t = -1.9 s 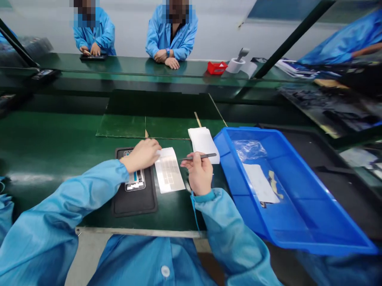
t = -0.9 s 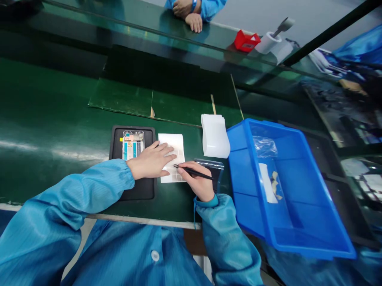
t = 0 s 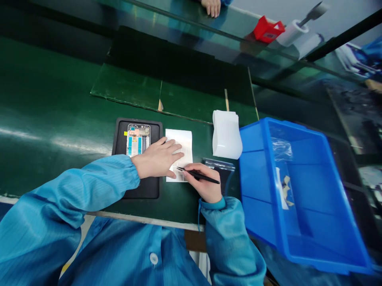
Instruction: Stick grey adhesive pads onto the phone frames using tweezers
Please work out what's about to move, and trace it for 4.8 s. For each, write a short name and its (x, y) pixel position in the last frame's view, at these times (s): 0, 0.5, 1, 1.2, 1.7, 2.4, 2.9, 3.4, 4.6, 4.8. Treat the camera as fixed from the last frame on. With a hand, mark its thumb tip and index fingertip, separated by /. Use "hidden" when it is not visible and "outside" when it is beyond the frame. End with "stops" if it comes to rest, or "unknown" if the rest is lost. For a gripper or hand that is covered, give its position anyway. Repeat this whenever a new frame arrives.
black tweezers: (199, 176) (199, 176) (199, 175) (199, 175) (214, 177) (210, 177) (214, 177) (210, 171) (172, 146) (172, 145)
black tray with phone frame: (138, 157) (138, 157) (138, 157) (138, 157) (138, 157) (138, 157) (138, 157) (137, 159) (151, 165) (151, 165)
small grey adhesive pad: hidden hidden hidden hidden hidden (183, 168) (184, 166) (179, 168) (149, 145) (149, 145)
left hand: (175, 174)/(183, 154) (174, 176)/(183, 154) (174, 175)/(183, 154) (174, 175)/(183, 154) (186, 177)/(188, 162) (181, 163)/(181, 166) (180, 156)/(185, 156) (119, 140)/(120, 131) (140, 156)/(144, 152) (140, 156)/(143, 152)
right hand: (183, 172)/(186, 170) (183, 172)/(186, 170) (184, 172)/(186, 170) (184, 172)/(187, 170) (194, 173)/(198, 172) (191, 172)/(195, 170) (194, 170)/(199, 170) (189, 166)/(196, 166) (155, 144)/(160, 147) (155, 144)/(160, 147)

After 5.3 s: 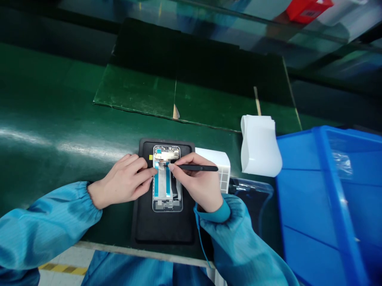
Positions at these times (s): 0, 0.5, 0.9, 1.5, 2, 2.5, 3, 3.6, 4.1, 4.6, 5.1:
black tweezers: (192, 167) (192, 167) (192, 167) (192, 167) (191, 167) (192, 167) (191, 167) (190, 167) (196, 165) (195, 166) (204, 166)
left hand: (150, 177)/(155, 172) (149, 177)/(155, 172) (149, 177)/(154, 172) (149, 177)/(154, 172) (148, 176)/(154, 172) (149, 177)/(155, 172) (149, 177)/(154, 172) (153, 179)/(160, 164) (152, 179)/(164, 166) (152, 180)/(158, 164) (140, 169)/(144, 148)
right hand: (170, 164)/(176, 166) (170, 164)/(176, 166) (170, 164)/(176, 166) (170, 164)/(176, 166) (170, 164)/(176, 167) (170, 164)/(176, 166) (170, 164)/(176, 167) (170, 165)/(176, 167) (174, 161)/(181, 162) (174, 161)/(181, 162) (183, 158)/(188, 160)

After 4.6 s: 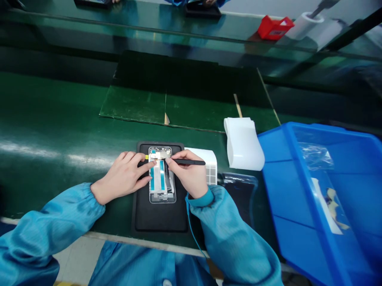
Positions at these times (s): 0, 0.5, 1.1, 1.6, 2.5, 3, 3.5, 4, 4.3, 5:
black tweezers: (184, 161) (190, 160) (186, 162) (197, 159) (198, 161) (197, 161) (196, 159) (196, 159) (194, 159) (193, 158)
black tray with phone frame: (161, 185) (161, 186) (40, 154) (40, 154) hidden hidden hidden hidden hidden hidden
left hand: (149, 176)/(154, 163) (139, 168)/(142, 150) (93, 141)/(93, 124) (171, 146)/(169, 146) (175, 145)/(171, 148) (174, 145)/(171, 148) stops
right hand: (166, 158)/(172, 159) (172, 154)/(178, 157) (171, 155)/(176, 154) (181, 153)/(179, 157) (189, 154)/(191, 151) (185, 153)/(188, 152) (185, 154)/(188, 151) (184, 154)/(187, 153) (183, 154)/(185, 152) (182, 153)/(183, 152)

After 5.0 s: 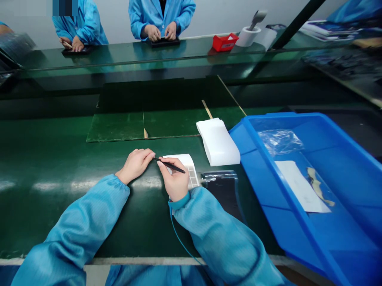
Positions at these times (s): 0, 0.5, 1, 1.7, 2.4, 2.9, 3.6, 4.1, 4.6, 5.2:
black tweezers: (169, 164) (170, 165) (170, 164) (170, 165) (170, 164) (170, 164) (169, 164) (207, 157) (204, 166) (198, 175)
white sheet of grey adhesive pads: (183, 170) (183, 170) (183, 170) (183, 170) (183, 170) (183, 170) (183, 170) (184, 184) (181, 185) (173, 195)
black tray with phone frame: (165, 41) (165, 41) (165, 41) (165, 41) (165, 41) (165, 41) (137, 115) (121, 130) (130, 190) (134, 193)
left hand: (153, 154)/(153, 159) (154, 155)/(154, 159) (153, 154)/(153, 159) (154, 156)/(154, 159) (153, 154)/(153, 159) (160, 123)/(160, 115) (124, 122)/(116, 122) (91, 126)/(94, 129) (118, 149)/(128, 147) (161, 170)/(165, 162)
right hand: (160, 162)/(161, 160) (160, 162)/(161, 160) (160, 162)/(162, 160) (160, 162)/(161, 160) (160, 161)/(162, 159) (161, 161)/(162, 159) (160, 160)/(162, 158) (189, 158)/(194, 151) (188, 166)/(193, 160) (185, 173)/(186, 169)

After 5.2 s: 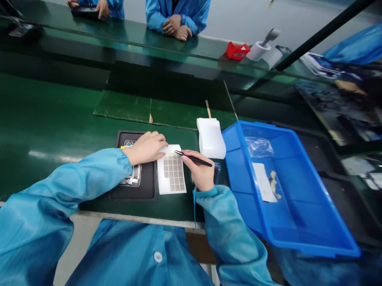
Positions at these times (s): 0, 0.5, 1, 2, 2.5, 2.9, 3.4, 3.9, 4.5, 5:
black tweezers: (193, 158) (183, 157) (184, 156) (189, 157) (188, 158) (188, 157) (193, 154) (160, 156) stops
black tray with phone frame: (134, 167) (134, 167) (134, 167) (134, 167) (134, 167) (134, 167) (136, 165) (145, 173) stops
small grey adhesive pad: hidden hidden hidden (169, 158) (168, 157) (168, 157) (170, 154) (143, 158) stops
left hand: (162, 151)/(165, 145) (164, 162)/(166, 154) (164, 162)/(166, 154) (169, 157)/(167, 157) (166, 154)/(165, 156) (164, 149)/(164, 147) (119, 154)/(119, 141) (133, 158)/(133, 154) stops
right hand: (182, 156)/(184, 153) (174, 157)/(175, 154) (174, 157)/(174, 155) (179, 157)/(181, 155) (177, 158)/(179, 156) (178, 157)/(181, 155) (180, 153)/(183, 153) (148, 156)/(151, 157) (149, 159)/(150, 158) (149, 159)/(150, 158)

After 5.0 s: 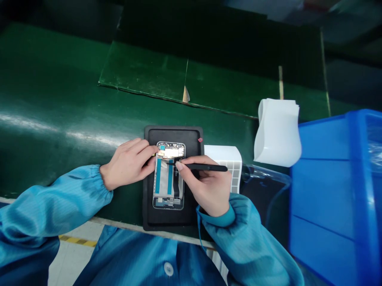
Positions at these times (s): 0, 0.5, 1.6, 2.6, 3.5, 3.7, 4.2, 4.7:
black tweezers: (199, 166) (198, 166) (197, 167) (204, 166) (206, 163) (219, 163) (230, 157) (247, 174)
black tray with phone frame: (172, 179) (172, 179) (172, 179) (172, 179) (173, 182) (156, 172) (70, 133) (44, 130)
left hand: (155, 157)/(157, 152) (155, 157)/(157, 152) (159, 168)/(161, 163) (158, 176)/(163, 168) (143, 154)/(145, 146) (128, 143)/(128, 131) (83, 99)/(75, 81) (212, 166)/(221, 155)
right hand: (179, 163)/(182, 162) (179, 163)/(182, 162) (179, 163)/(181, 163) (183, 162)/(187, 162) (187, 159)/(189, 159) (199, 159)/(201, 157) (214, 151)/(211, 148) (232, 161)/(229, 159)

